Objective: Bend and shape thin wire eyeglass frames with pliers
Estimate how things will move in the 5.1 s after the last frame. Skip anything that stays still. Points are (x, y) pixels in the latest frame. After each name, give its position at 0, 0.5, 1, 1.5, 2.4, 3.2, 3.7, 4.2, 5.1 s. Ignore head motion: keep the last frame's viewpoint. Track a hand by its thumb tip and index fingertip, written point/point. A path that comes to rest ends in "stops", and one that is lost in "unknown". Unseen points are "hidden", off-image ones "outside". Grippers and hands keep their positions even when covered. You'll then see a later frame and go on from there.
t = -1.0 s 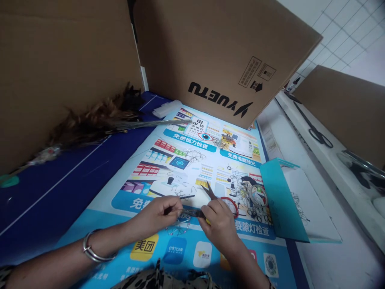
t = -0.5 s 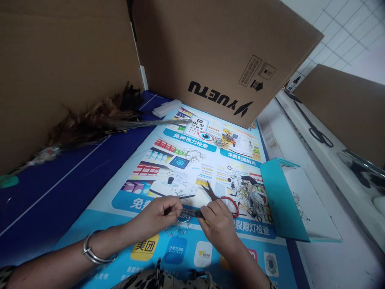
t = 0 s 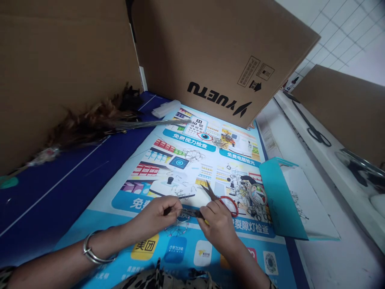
yellow-handled pliers: (199, 214) (199, 214) (198, 214) (198, 214) (198, 214) (199, 213) (199, 214) (203, 208) (199, 214)
left hand: (172, 214)/(173, 218) (172, 215)/(173, 218) (171, 214)/(173, 217) (174, 212)/(173, 217) (183, 207)/(177, 216) (181, 207)/(175, 215) (181, 209)/(176, 217) (176, 208)/(173, 214) (176, 210)/(176, 215)

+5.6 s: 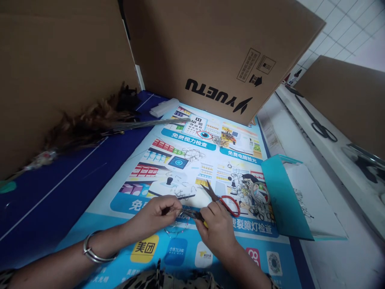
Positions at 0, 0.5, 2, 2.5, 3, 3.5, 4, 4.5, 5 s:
thin wire frame: (177, 222) (177, 222) (175, 223) (174, 225) (173, 218) (173, 227) (173, 230) (175, 226) (177, 225)

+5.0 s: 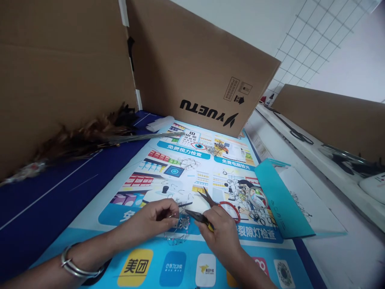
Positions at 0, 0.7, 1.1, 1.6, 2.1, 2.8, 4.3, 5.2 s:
thin wire frame: (176, 229) (176, 230) (178, 229) (179, 227) (181, 223) (178, 226) (171, 238) (172, 237)
left hand: (179, 217)/(176, 219) (175, 219)/(176, 217) (174, 218)/(181, 207) (175, 217)/(182, 205) (180, 217)/(185, 209) (182, 218)/(185, 211) (181, 224)/(170, 231) (182, 224)/(172, 232)
right hand: (199, 221)/(203, 223) (196, 223)/(201, 225) (194, 223)/(201, 227) (197, 221)/(204, 227) (198, 219)/(208, 230) (195, 223)/(204, 232) (195, 226)/(200, 229) (193, 226)/(199, 230)

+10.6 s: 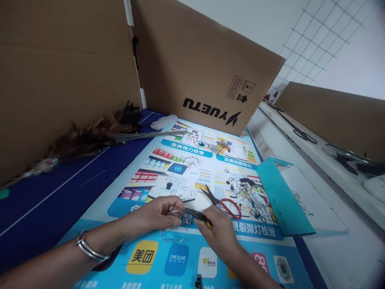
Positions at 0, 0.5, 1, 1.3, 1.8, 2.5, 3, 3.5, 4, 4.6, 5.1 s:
left hand: (184, 220)/(180, 216) (182, 223)/(181, 218) (181, 222)/(186, 219) (184, 218)/(187, 220) (185, 216)/(184, 222) (182, 211)/(184, 218) (181, 211)/(181, 218) (181, 212)/(181, 220) (181, 213)/(180, 222) (184, 211)/(180, 220) (184, 214)/(180, 222)

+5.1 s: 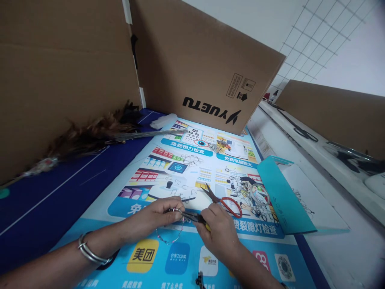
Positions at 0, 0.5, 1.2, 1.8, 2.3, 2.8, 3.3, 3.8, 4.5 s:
yellow-handled pliers: (200, 218) (199, 219) (200, 218) (199, 216) (201, 216) (201, 216) (202, 215) (204, 199) (189, 185)
thin wire frame: (170, 226) (170, 227) (172, 224) (172, 224) (177, 225) (176, 226) (171, 226) (165, 228) (163, 232)
red-handled scissors: (216, 199) (216, 199) (216, 199) (216, 199) (216, 199) (216, 199) (216, 199) (210, 203) (211, 223)
left hand: (185, 212)/(180, 220) (184, 212)/(182, 221) (185, 210)/(182, 220) (184, 211)/(181, 219) (184, 220)/(185, 220) (185, 213)/(185, 216) (181, 210)/(178, 218) (176, 211)/(170, 219) (174, 214)/(169, 221)
right hand: (198, 222)/(203, 223) (197, 222)/(203, 224) (197, 222)/(202, 222) (198, 221)/(202, 221) (199, 219)/(202, 220) (198, 220)/(202, 221) (200, 219)/(204, 218) (204, 203)/(207, 200) (189, 189)/(194, 185)

